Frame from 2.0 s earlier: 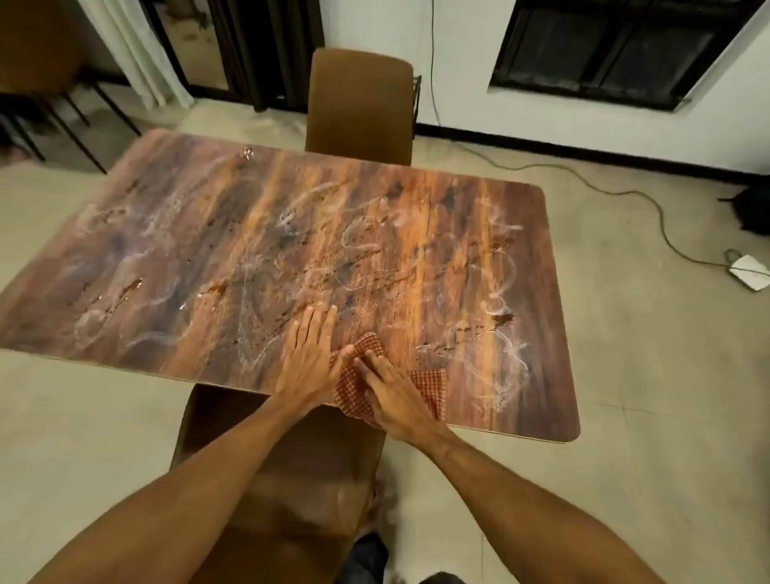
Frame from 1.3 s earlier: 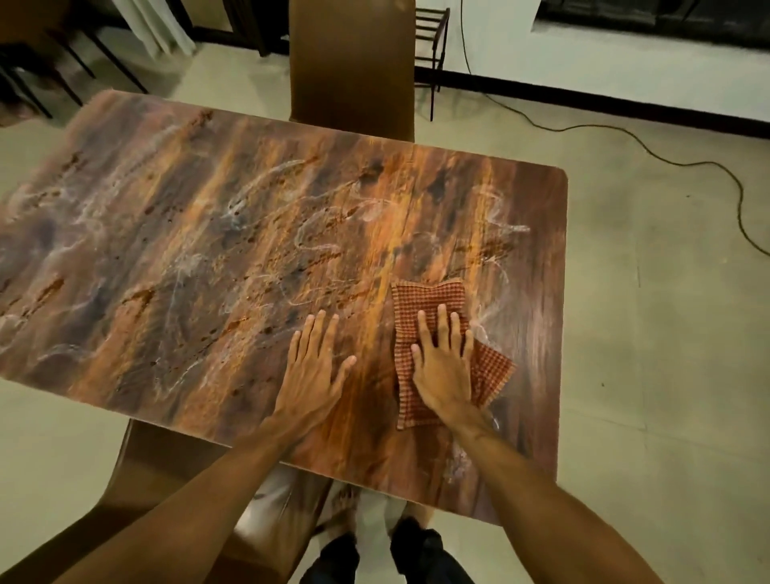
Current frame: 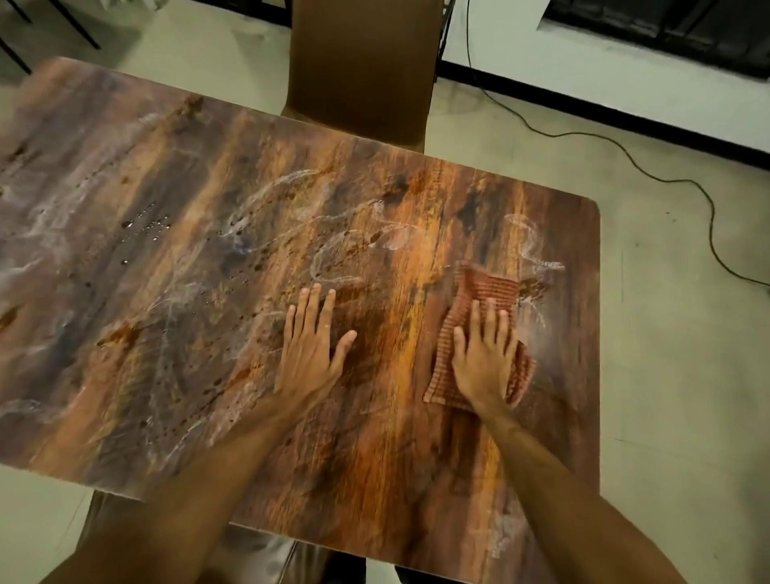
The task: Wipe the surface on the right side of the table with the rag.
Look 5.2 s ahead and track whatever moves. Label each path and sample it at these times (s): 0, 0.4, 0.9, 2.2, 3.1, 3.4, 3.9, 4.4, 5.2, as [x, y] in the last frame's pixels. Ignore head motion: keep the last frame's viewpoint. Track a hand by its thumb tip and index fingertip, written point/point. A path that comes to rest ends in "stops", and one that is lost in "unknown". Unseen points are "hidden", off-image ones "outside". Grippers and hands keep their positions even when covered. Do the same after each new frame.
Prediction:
red checkered rag: [481, 340] [481, 307] [527, 280] [425, 204] [551, 248] [574, 234] [553, 300] [503, 378] [399, 480]
left hand: [350, 331]/[328, 291] [404, 309]/[383, 271] [433, 274]/[411, 238] [355, 198]/[334, 166] [494, 232]/[479, 198] [508, 232]/[492, 196] [505, 275]/[487, 237] [444, 349]/[417, 307] [339, 489]/[310, 431]
right hand: [460, 329]/[479, 303] [459, 299]/[472, 270] [508, 274]/[525, 252] [399, 196]/[415, 175] [519, 240]/[529, 219] [560, 220]/[574, 203] [527, 305]/[530, 278] [488, 390]/[488, 351] [375, 501]/[384, 453]

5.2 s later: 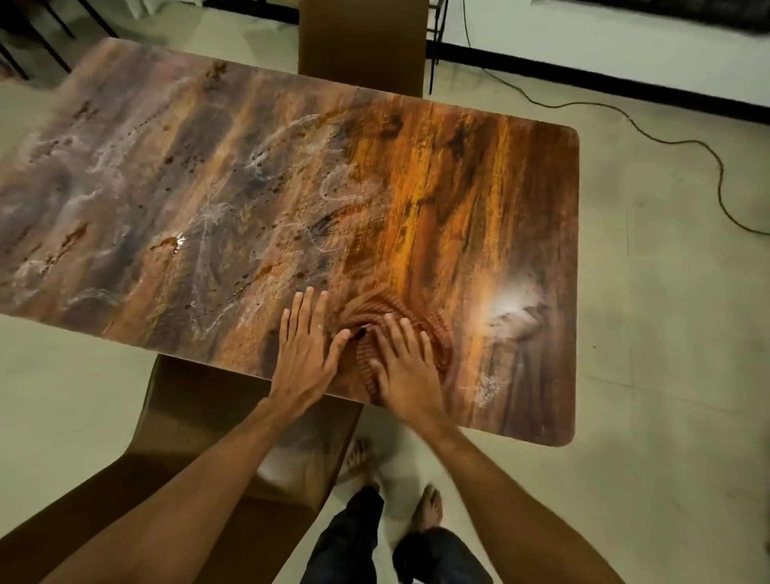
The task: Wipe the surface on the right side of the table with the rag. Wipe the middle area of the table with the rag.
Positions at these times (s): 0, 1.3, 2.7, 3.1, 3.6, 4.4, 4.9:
red checkered rag: [397, 343] [525, 345] [556, 188] [553, 148] [551, 186] [544, 326] [514, 407]
left hand: [344, 330]/[320, 292] [453, 332]/[436, 289] [533, 223]/[500, 202] [536, 201]/[507, 179] [526, 222]/[492, 201] [497, 359]/[461, 327] [498, 410]/[460, 370]
right hand: [377, 358]/[384, 324] [492, 336]/[500, 305] [546, 194]/[543, 172] [545, 151]/[541, 130] [546, 195]/[536, 176] [542, 337]/[531, 306] [489, 443]/[481, 402]

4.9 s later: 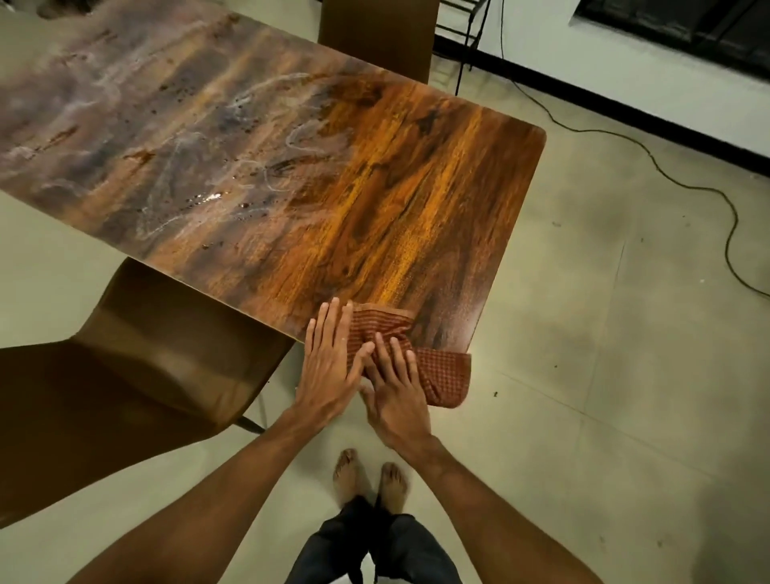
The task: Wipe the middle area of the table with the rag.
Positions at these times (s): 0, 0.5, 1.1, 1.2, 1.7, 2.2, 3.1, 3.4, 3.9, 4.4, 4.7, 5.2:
red checkered rag: [397, 355] [389, 340] [358, 244] [319, 243] [293, 183] [332, 119] [381, 98] [372, 94] [427, 116] [479, 139] [460, 131] [447, 172]
left hand: [367, 343]/[347, 305] [343, 328]/[324, 291] [263, 239]/[249, 209] [253, 225]/[240, 198] [251, 161]/[236, 140] [272, 109]/[256, 89] [301, 67]/[289, 46] [320, 80]/[310, 60] [356, 96]/[350, 73] [368, 100]/[363, 77] [379, 112]/[374, 87] [359, 130]/[354, 104]
right hand: [363, 379]/[369, 345] [368, 351]/[366, 318] [333, 241]/[346, 219] [289, 245]/[297, 218] [274, 174]/[277, 154] [317, 110]/[328, 95] [372, 80]/[390, 69] [359, 78]/[370, 67] [417, 97]/[432, 85] [468, 120]/[489, 112] [446, 108]/[459, 97] [431, 159]/[449, 146]

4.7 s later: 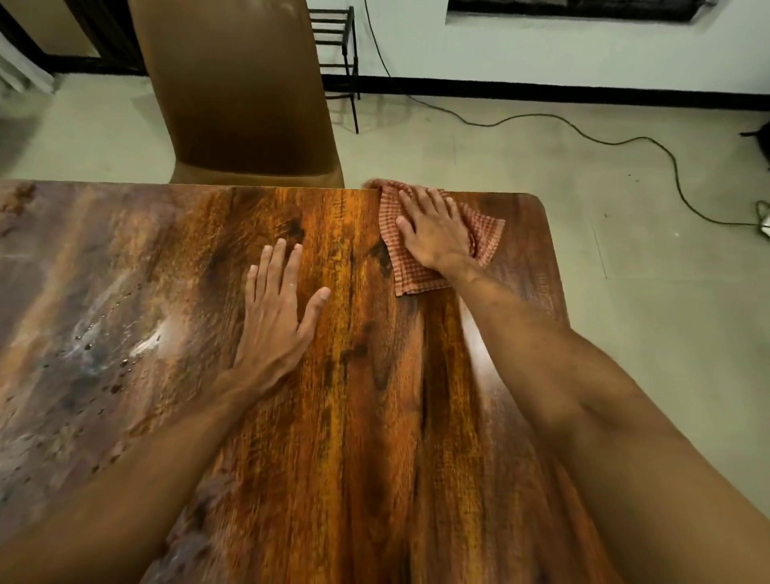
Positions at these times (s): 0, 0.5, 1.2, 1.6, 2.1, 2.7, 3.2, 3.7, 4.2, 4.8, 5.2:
red checkered rag: [431, 237] [452, 322] [285, 534] outside outside outside outside outside outside outside outside
left hand: [322, 290]/[294, 245] [309, 352]/[279, 300] outside/[55, 549] outside outside outside outside outside outside outside outside
right hand: [402, 217]/[409, 191] [424, 315]/[436, 278] [228, 545]/[243, 481] outside/[462, 575] outside outside outside outside outside outside outside/[25, 470]

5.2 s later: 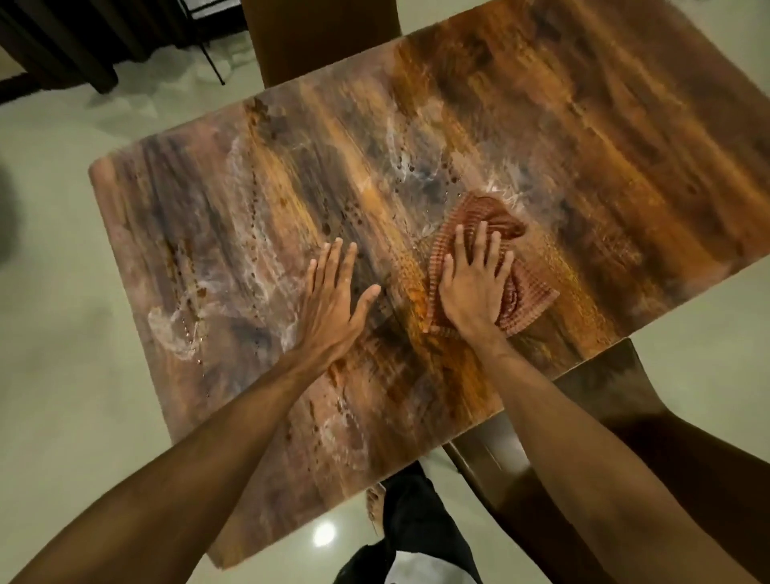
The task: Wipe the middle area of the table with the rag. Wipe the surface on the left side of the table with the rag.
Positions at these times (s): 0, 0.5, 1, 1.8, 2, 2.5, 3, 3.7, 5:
red checkered rag: [486, 267] [429, 198] [421, 142] [331, 111] [361, 124] [345, 242] [404, 359] [494, 318] [429, 99]
left hand: [373, 285]/[350, 245] [378, 212]/[356, 179] [345, 160]/[324, 130] [308, 135]/[283, 106] [302, 150]/[279, 121] [293, 205]/[278, 167] [284, 296]/[284, 246] [388, 261]/[398, 215] [379, 68]/[391, 38]
right hand: [448, 256]/[464, 226] [403, 193]/[407, 166] [389, 138]/[397, 113] [307, 110]/[306, 86] [330, 121]/[338, 94] [320, 239]/[329, 211] [385, 343]/[421, 323] [479, 296]/[515, 289] [411, 81]/[434, 66]

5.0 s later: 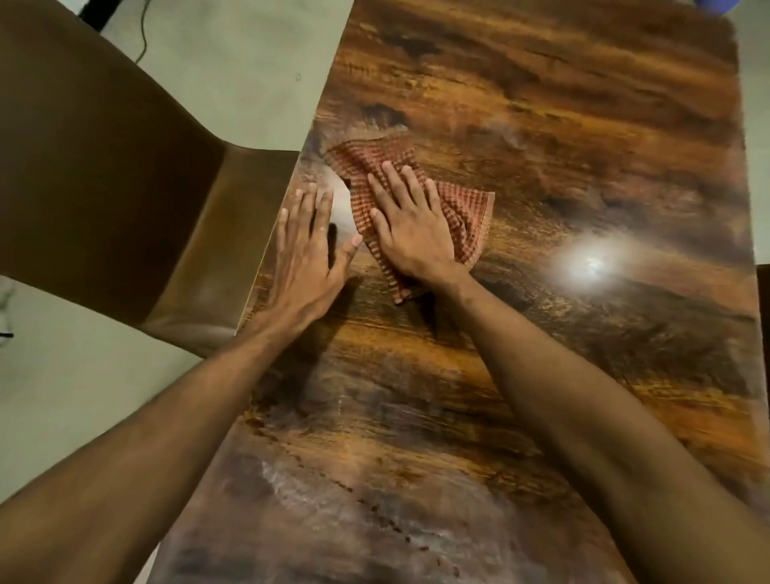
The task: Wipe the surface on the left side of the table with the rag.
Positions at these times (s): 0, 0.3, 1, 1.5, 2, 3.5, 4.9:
red checkered rag: [409, 211] [355, 217] [530, 237] [679, 263] [724, 265] [357, 220] [731, 410]
left hand: [356, 234]/[324, 187] [326, 224]/[297, 182] [467, 252]/[440, 201] [639, 286]/[605, 233] [689, 301]/[656, 244] [309, 238]/[283, 193] [662, 475]/[630, 397]
right hand: [377, 210]/[378, 173] [320, 229]/[316, 187] [505, 225]/[516, 192] [655, 257]/[666, 225] [715, 250]/[734, 222] [323, 216]/[329, 180] [707, 397]/[722, 356]

